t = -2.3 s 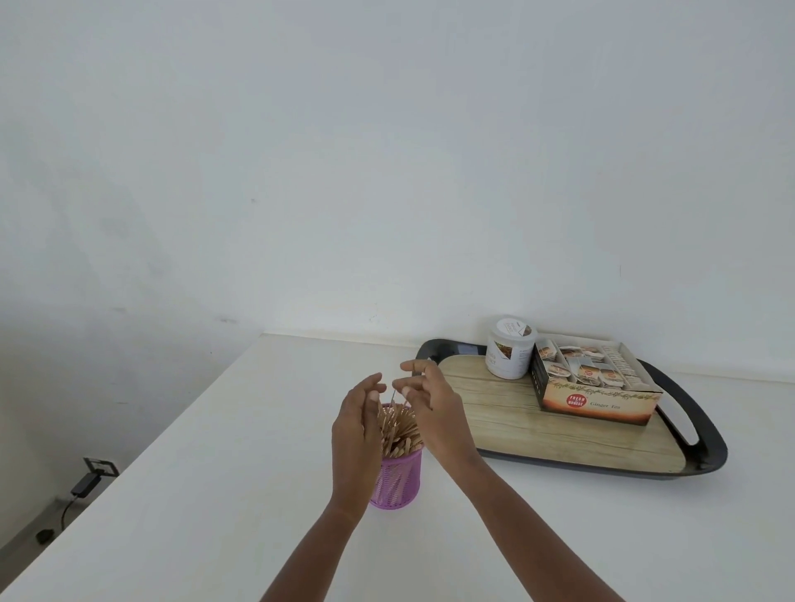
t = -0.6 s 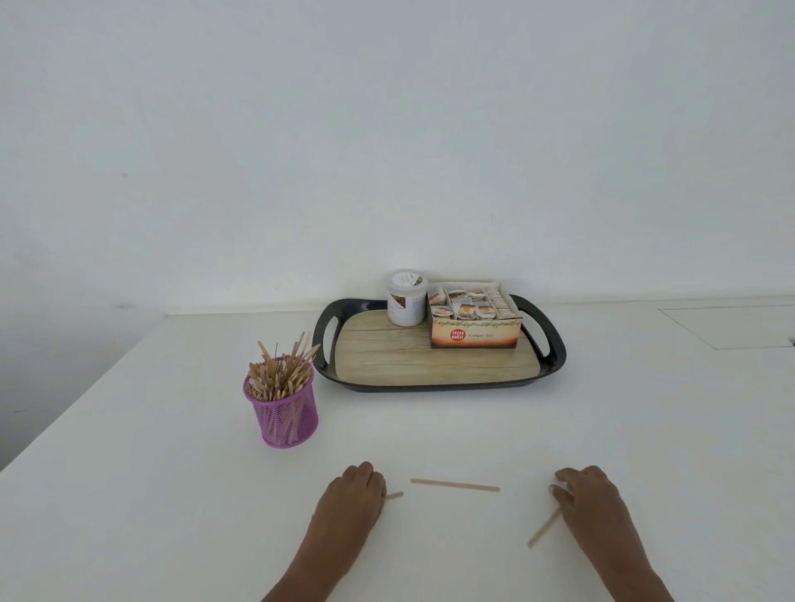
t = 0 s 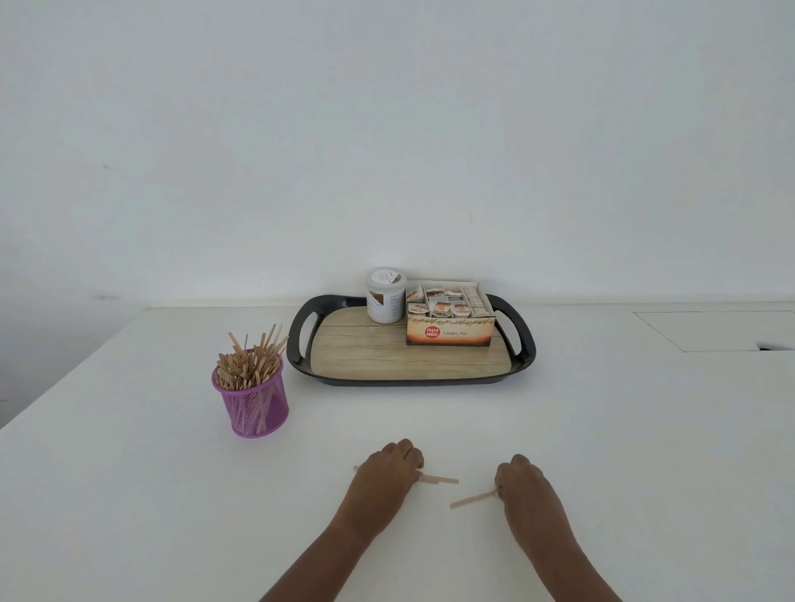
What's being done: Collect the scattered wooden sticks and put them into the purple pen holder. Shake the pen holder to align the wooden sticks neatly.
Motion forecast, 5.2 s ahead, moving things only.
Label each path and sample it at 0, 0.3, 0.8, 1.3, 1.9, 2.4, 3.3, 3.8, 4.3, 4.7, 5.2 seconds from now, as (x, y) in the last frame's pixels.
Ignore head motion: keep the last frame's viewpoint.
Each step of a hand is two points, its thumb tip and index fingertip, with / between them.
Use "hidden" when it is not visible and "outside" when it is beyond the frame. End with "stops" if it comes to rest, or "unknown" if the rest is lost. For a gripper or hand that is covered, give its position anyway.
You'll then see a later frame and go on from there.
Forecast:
purple mesh pen holder: (253, 398) (253, 398) (253, 398) (253, 398) (253, 398) (253, 398) (311, 421) (427, 409) (429, 441) (434, 455) (440, 429)
flat wooden stick: (397, 474) (411, 478) (394, 459) (233, 303) (213, 315) hidden hidden hidden hidden hidden hidden
flat wooden stick: (419, 477) (416, 478) (398, 456) (253, 302) (231, 317) hidden hidden hidden hidden hidden hidden
flat wooden stick: (489, 494) (487, 490) (464, 468) (328, 350) (237, 304) hidden hidden hidden hidden hidden hidden
left hand: (419, 481)/(421, 468) (406, 456)/(410, 457) (387, 447)/(387, 448) (243, 309)/(256, 305) (219, 318)/(227, 314) (188, 366)/(192, 347) (330, 453)/(296, 403) (395, 428)/(367, 387) (413, 458)/(379, 402) (398, 439)/(376, 405) (404, 450)/(381, 406)
right hand: (508, 477)/(502, 492) (511, 475)/(487, 473) (489, 464)/(475, 472) (336, 354)/(333, 346) (254, 304)/(247, 269) (308, 322)/(289, 303) (286, 447)/(318, 386) (400, 418)/(433, 367) (401, 455)/(444, 399) (412, 476)/(440, 407) (408, 438)/(454, 383)

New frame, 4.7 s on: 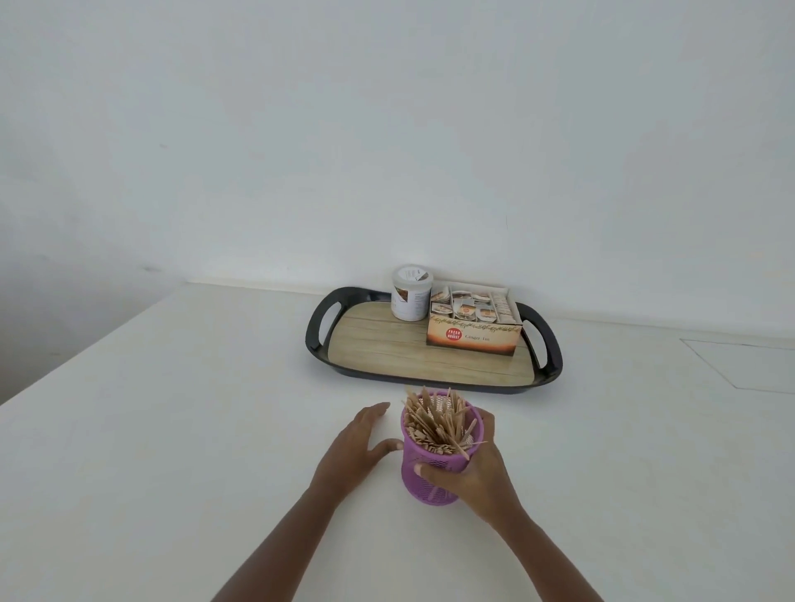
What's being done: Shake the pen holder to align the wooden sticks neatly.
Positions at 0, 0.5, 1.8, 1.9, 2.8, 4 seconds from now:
purple mesh pen holder: (439, 458) (447, 432) (444, 398) (438, 398) (429, 432) (428, 423)
left hand: (404, 438)/(387, 400) (409, 450)/(391, 402) (390, 421)/(391, 400) (389, 422)/(391, 400) (392, 420)/(393, 401) (377, 420)/(397, 397)
right hand: (412, 476)/(450, 410) (412, 436)/(467, 387) (412, 399)/(460, 345) (405, 402)/(447, 351) (420, 455)/(425, 388) (429, 442)/(444, 389)

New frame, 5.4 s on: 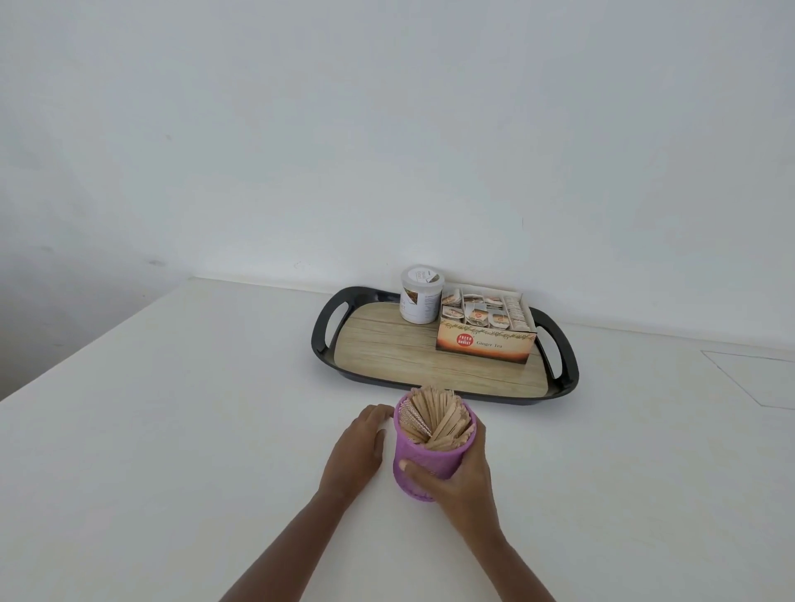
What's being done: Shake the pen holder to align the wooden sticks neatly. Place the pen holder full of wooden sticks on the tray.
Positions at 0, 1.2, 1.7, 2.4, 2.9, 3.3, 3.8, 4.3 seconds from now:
purple mesh pen holder: (431, 454) (408, 437) (405, 436) (405, 436) (405, 436) (401, 434) (377, 306) (374, 288)
left hand: (377, 428)/(394, 409) (321, 418)/(326, 399) (323, 416)/(325, 392) (322, 417)/(325, 394) (321, 416)/(325, 394) (314, 406)/(313, 383) (297, 369)/(296, 349) (297, 356)/(295, 336)
right hand: (399, 468)/(447, 408) (379, 452)/(429, 396) (409, 408)/(413, 401) (427, 419)/(434, 426) (446, 462)/(464, 413) (374, 455)/(434, 386) (352, 311)/(400, 277) (352, 291)/(395, 270)

